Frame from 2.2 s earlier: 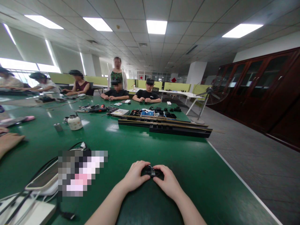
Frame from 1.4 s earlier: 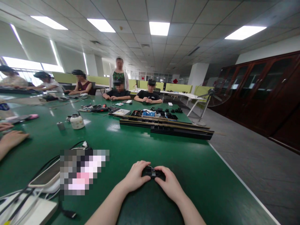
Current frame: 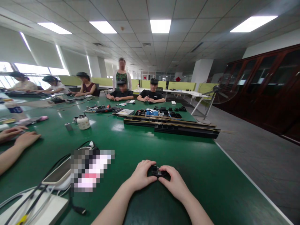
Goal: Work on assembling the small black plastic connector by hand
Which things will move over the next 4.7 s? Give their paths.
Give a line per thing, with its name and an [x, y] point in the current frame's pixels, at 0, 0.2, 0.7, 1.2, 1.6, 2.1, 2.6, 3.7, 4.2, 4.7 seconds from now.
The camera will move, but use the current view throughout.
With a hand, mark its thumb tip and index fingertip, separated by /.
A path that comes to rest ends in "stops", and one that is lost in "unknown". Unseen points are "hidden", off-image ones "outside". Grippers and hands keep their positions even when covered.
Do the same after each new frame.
small circuit board with connector: [159, 172] [159, 171] [160, 170] [165, 165] [170, 161] [175, 159] [178, 158] [177, 159] [174, 158] [174, 159]
right hand: [161, 178]/[158, 171] [161, 178]/[159, 173] [162, 175]/[159, 171] [164, 168]/[164, 164] [170, 162]/[170, 158] [177, 159]/[176, 157] [179, 159]/[178, 158] [178, 159]/[177, 158] [176, 160]/[175, 157] [175, 160]/[175, 157]

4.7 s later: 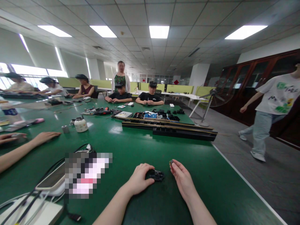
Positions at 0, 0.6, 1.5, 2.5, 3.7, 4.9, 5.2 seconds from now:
small circuit board with connector: [171, 162] [171, 162] [170, 162] [169, 163] [169, 163] [159, 174] [157, 175]
right hand: [172, 163]/[172, 160] [172, 164]/[173, 161] [172, 164]/[172, 161] [171, 164]/[170, 161] [170, 165]/[169, 162] [160, 177]/[158, 172] [159, 181]/[156, 176]

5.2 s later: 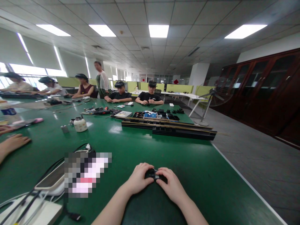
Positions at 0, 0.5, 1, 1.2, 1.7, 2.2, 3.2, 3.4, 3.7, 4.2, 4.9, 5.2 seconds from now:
small circuit board with connector: [157, 174] [156, 175] [156, 175] [156, 175] [156, 174] [156, 174] [156, 174] [156, 175] [156, 175] [159, 173] [166, 164] [169, 163]
right hand: [158, 180]/[155, 176] [160, 181]/[156, 175] [160, 182]/[156, 172] [161, 182]/[157, 171] [161, 182]/[156, 170] [160, 180]/[157, 170] [159, 180]/[156, 174] [158, 181]/[156, 176] [158, 181]/[156, 178] [160, 175]/[159, 171] [167, 165]/[167, 161] [170, 163]/[170, 160]

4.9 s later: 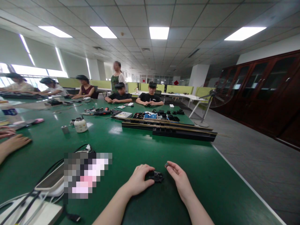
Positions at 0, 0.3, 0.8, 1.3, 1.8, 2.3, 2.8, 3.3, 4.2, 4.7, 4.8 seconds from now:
small circuit board with connector: [166, 165] [169, 164] [172, 162] [173, 162] [173, 162] [170, 163] [163, 168] [157, 176] stops
right hand: [168, 166]/[167, 162] [170, 164]/[170, 161] [174, 163]/[173, 161] [175, 162]/[173, 161] [175, 162]/[173, 161] [172, 164]/[171, 162] [163, 170]/[162, 166] [158, 180]/[156, 176] [160, 180]/[157, 172] stops

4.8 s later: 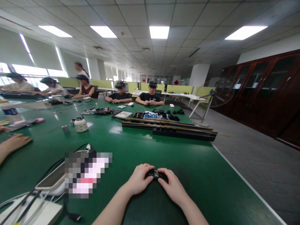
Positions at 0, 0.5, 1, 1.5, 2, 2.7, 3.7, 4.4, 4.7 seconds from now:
small circuit board with connector: [156, 174] [157, 174] [156, 174] [157, 176] [159, 173] [167, 164] [173, 162] stops
right hand: [160, 180]/[157, 172] [160, 178]/[157, 172] [160, 178]/[157, 171] [159, 182]/[156, 176] [160, 177]/[158, 171] [167, 167]/[167, 164] [174, 163]/[174, 161] stops

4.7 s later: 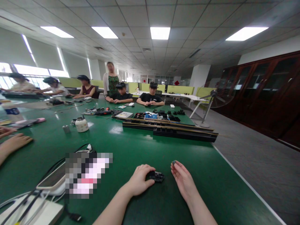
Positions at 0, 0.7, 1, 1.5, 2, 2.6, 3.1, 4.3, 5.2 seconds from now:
small circuit board with connector: [173, 162] [169, 164] [166, 165] [159, 174] [157, 176] stops
right hand: [175, 164]/[175, 162] [171, 166]/[171, 162] [167, 168]/[167, 164] [160, 176]/[159, 172] [159, 181]/[156, 177] [160, 183]/[156, 179] [161, 184]/[157, 175] [161, 178]/[159, 172] [160, 182]/[157, 174]

